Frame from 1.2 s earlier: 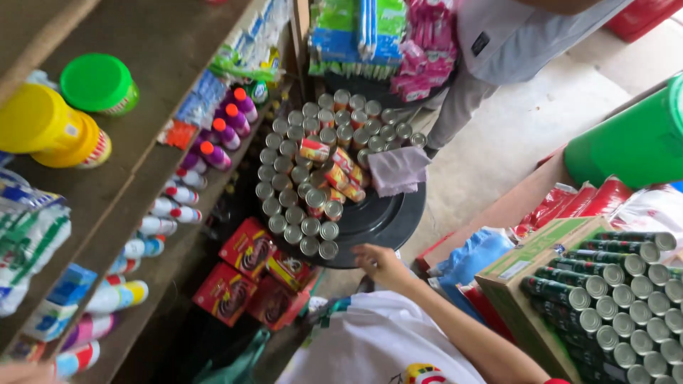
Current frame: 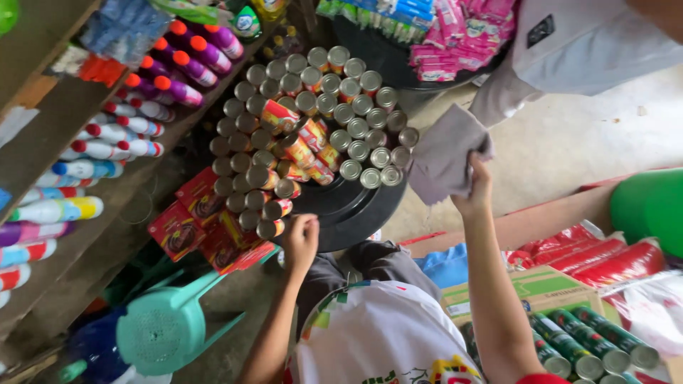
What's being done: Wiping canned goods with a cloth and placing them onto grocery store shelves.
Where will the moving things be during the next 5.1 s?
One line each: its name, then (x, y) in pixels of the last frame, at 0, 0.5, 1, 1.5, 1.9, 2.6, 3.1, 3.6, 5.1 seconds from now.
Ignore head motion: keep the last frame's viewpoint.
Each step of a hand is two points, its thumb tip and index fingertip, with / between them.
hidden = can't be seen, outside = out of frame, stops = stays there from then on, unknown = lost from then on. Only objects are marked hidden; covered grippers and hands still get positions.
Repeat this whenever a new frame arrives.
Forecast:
pale lavender cloth: (446, 156) (506, 241) (445, 224) (419, 212) (408, 223) (417, 202) (401, 201) (388, 219) (385, 212)
pink-labeled tin can: (370, 179) (376, 175) (416, 225) (386, 199) (387, 207) (385, 196) (374, 197) hidden (361, 198)
left hand: (315, 222)/(314, 219) (378, 184)/(374, 167) (404, 223)/(392, 189) (382, 193)/(382, 177) (386, 200)/(387, 178) (370, 182)/(385, 176) (360, 185)/(379, 174) (372, 204)/(382, 179) (367, 209)/(357, 177)
right hand: (470, 157)/(459, 147) (535, 243)/(511, 218) (441, 224)/(432, 220) (395, 233)/(405, 200) (392, 237)/(391, 200) (397, 206)/(398, 184) (387, 215)/(392, 181) (382, 231)/(383, 191) (387, 228)/(375, 204)

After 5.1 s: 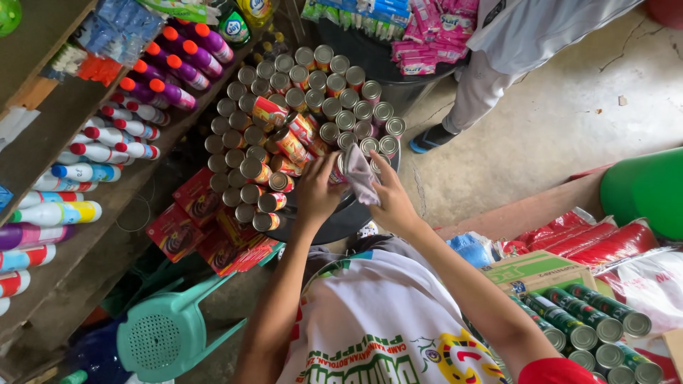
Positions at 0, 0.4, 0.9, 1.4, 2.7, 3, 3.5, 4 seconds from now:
pale lavender cloth: (360, 174) (364, 175) (372, 170) (352, 172) (356, 179) (334, 174) (343, 214) (372, 134)
pink-labeled tin can: (340, 169) (343, 169) (348, 170) (322, 167) (317, 188) (333, 205) (341, 203) (306, 192)
left hand: (351, 184)/(339, 152) (350, 184)/(340, 152) (340, 176)/(341, 161) (307, 168)/(328, 160) (298, 182)/(316, 166) (327, 191)/(334, 181) (351, 216)/(336, 187) (321, 202)/(302, 183)
right hand: (371, 201)/(357, 177) (378, 200)/(366, 179) (378, 157)/(364, 159) (361, 206)/(358, 192) (354, 200)/(354, 176) (337, 200)/(329, 171) (347, 195)/(336, 199) (366, 148)/(372, 134)

